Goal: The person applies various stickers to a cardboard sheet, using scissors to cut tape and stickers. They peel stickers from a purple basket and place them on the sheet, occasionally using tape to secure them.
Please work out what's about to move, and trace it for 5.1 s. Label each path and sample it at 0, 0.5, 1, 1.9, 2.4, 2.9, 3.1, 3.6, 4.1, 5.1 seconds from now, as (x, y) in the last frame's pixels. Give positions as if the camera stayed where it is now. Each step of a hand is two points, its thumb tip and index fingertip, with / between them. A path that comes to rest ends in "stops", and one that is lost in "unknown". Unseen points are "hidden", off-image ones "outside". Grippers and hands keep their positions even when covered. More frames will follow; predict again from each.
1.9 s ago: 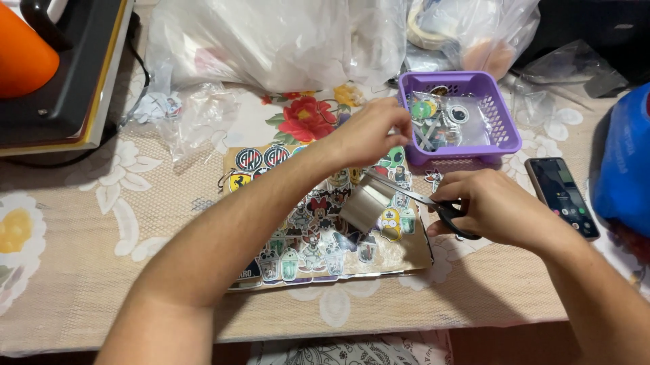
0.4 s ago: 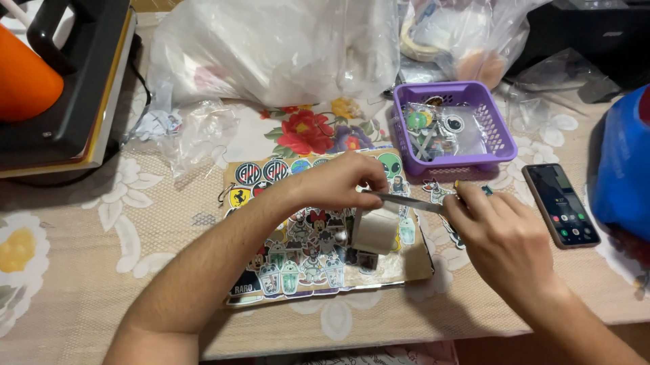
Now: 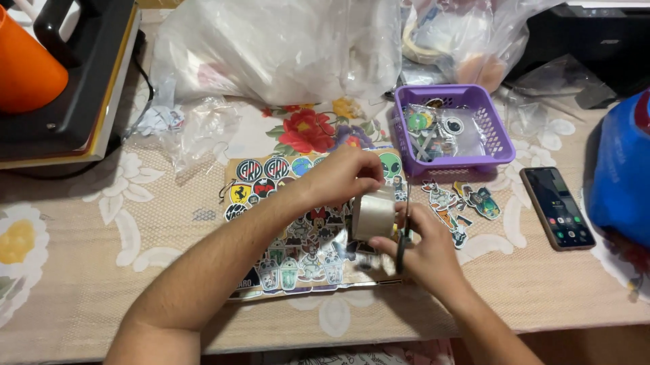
black-handled scissors: (405, 225) (406, 206) (447, 222) (432, 188) (436, 187) (426, 181) (426, 171) (506, 249) (495, 251) (495, 251)
left hand: (379, 187)/(380, 184) (390, 174)/(382, 172) (399, 176)/(389, 173) (395, 161)/(386, 164) (396, 158)/(388, 164) (390, 181)/(409, 123) (385, 176)/(404, 130) (390, 180)/(401, 131) (385, 187)/(393, 136) (393, 185)/(384, 127)
right hand: (372, 244)/(401, 228) (365, 218)/(391, 212) (421, 249)/(431, 215) (432, 225)/(429, 197) (437, 223)/(422, 190) (432, 205)/(429, 181) (434, 180)/(443, 175) (510, 277)/(518, 243) (398, 205)/(398, 200) (394, 167)/(398, 161)

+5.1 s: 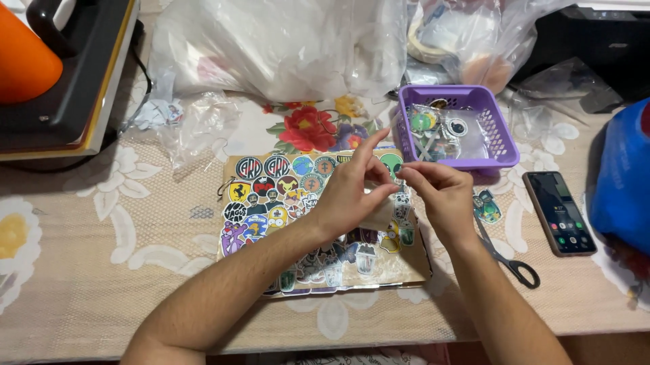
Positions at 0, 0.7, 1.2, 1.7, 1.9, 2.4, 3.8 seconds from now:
roll of clear packing tape: (377, 212) (378, 210) (376, 208) (373, 209) (364, 188) (365, 130) (372, 122)
small piece of clear tape: hidden hidden hidden hidden hidden (358, 204) (426, 241)
left hand: (396, 188)/(389, 128) (396, 183)/(389, 124) (392, 182)/(384, 120) (398, 187)/(355, 110) (359, 158)/(301, 94) (359, 214)/(357, 200) (426, 246)/(421, 243)
right hand: (397, 170)/(401, 163) (401, 172)/(402, 166) (385, 198)/(419, 168) (373, 232)/(373, 223) (368, 225)/(374, 213) (354, 144)/(359, 134) (505, 256)/(519, 230)

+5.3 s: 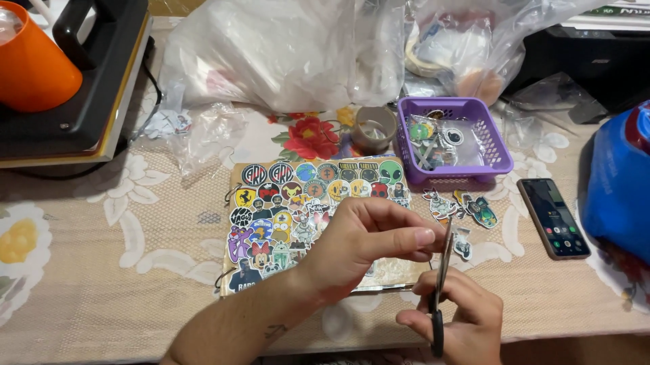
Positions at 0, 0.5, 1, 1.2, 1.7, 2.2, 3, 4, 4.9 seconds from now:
black-handled scissors: (439, 289) (435, 283) (442, 275) (493, 251) (482, 238) stops
small piece of clear tape: (439, 237) (440, 237) (429, 226) (430, 228) (417, 222) (409, 206) (402, 192) (379, 219) (378, 207)
left hand: (429, 239)/(436, 234) (434, 249)/(411, 214) (427, 230)/(404, 175) (427, 232)/(410, 178) (412, 224)/(406, 165) (394, 208)/(394, 178) (353, 253)/(343, 252) (360, 218)/(371, 235) (369, 212)/(313, 147)
right hand: (397, 318)/(416, 293) (394, 297)/(417, 289) (417, 299)/(435, 268) (490, 280)/(494, 246) (442, 239)/(449, 220) (417, 198)/(422, 195) (408, 196)/(416, 186) (391, 223)/(393, 223) (387, 219)/(392, 209)

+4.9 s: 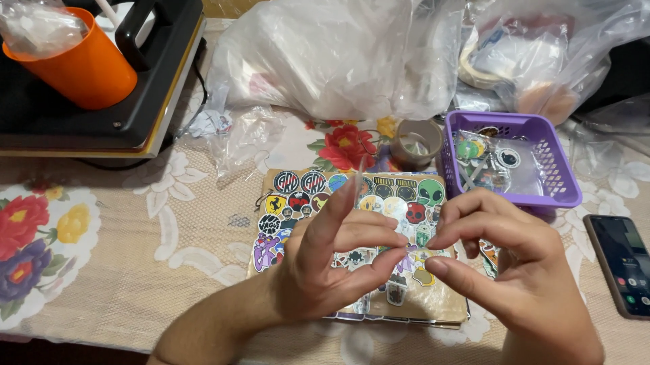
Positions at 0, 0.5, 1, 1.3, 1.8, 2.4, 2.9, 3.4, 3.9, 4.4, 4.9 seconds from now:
black-handled scissors: (543, 295) (543, 295) (543, 295) (543, 295) (543, 295) (543, 295) (543, 295) (543, 295) (543, 295) (542, 284) (558, 334)
small piece of clear tape: (418, 249) (406, 248) (412, 251) (414, 263) (411, 240) (409, 230) (407, 228) (410, 224) (421, 243) (417, 253) (427, 256)
left hand: (407, 252)/(351, 182) (396, 245)/(357, 143) (397, 249)/(372, 143) (406, 276)/(368, 171) (398, 252)/(336, 162) (398, 234)/(343, 136) (396, 231)/(350, 140) (399, 230)/(352, 139) (413, 250)/(376, 158) (409, 257)/(373, 163) (420, 263)/(390, 171)
right hand: (427, 261)/(434, 250) (416, 249)/(421, 247) (428, 246)/(437, 251) (417, 260)/(430, 260) (421, 243)/(427, 238) (414, 232)/(423, 230) (411, 234)/(415, 226) (421, 225)/(424, 230) (546, 284)/(550, 265) (531, 315)/(542, 287) (517, 356)/(547, 299)

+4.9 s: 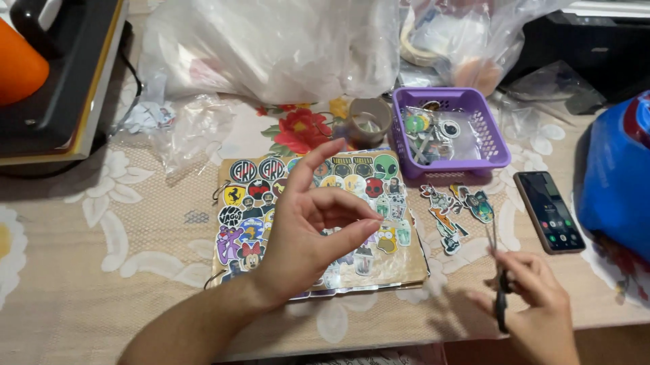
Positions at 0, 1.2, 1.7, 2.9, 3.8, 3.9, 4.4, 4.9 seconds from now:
black-handled scissors: (499, 272) (408, 287) (417, 310) (428, 322) (507, 221) stops
orange Garfield sticker: hidden (442, 220) (442, 220) (442, 220) (442, 220) (446, 215) (459, 202) (436, 208)
small piece of clear tape: (385, 220) (381, 212) (390, 246) (405, 260) (392, 218) (391, 220) (391, 215) (388, 213)
left hand: (379, 227)/(343, 144) (366, 214)/(348, 157) (380, 245)/(373, 167) (396, 265)/(394, 187) (379, 224)/(360, 157) (377, 222)/(361, 155) (375, 220)/(359, 155) (374, 218)/(362, 154)
right hand: (470, 301)/(489, 248) (383, 318)/(397, 302) (467, 343)/(424, 346) (466, 362)/(426, 357) (441, 226)/(455, 219) (437, 223)/(450, 213) (462, 219)/(467, 207) (449, 219)/(444, 217)

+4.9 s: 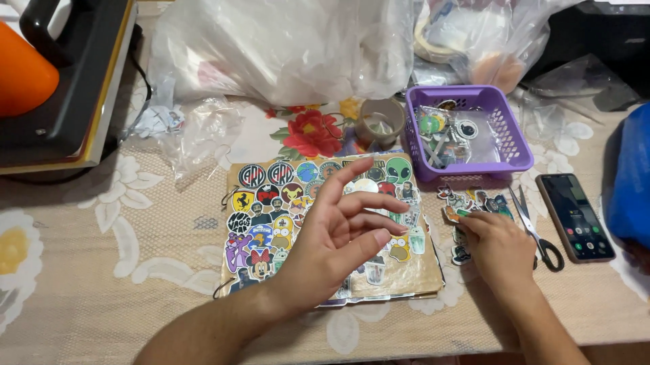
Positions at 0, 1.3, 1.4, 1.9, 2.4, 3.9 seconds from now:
orange Garfield sticker: (452, 214) (387, 252) (380, 265) (361, 288) (359, 286) (365, 288)
left hand: (387, 233)/(374, 164) (385, 256)/(358, 172) (377, 268)/(354, 189) (337, 278)/(297, 222) (349, 301)/(328, 255) (351, 308)/(355, 278)
right hand: (465, 225)/(460, 222) (403, 267)/(408, 260) (390, 278)/(397, 274) (376, 302)/(373, 291) (375, 297)/(373, 288) (373, 312)/(375, 291)

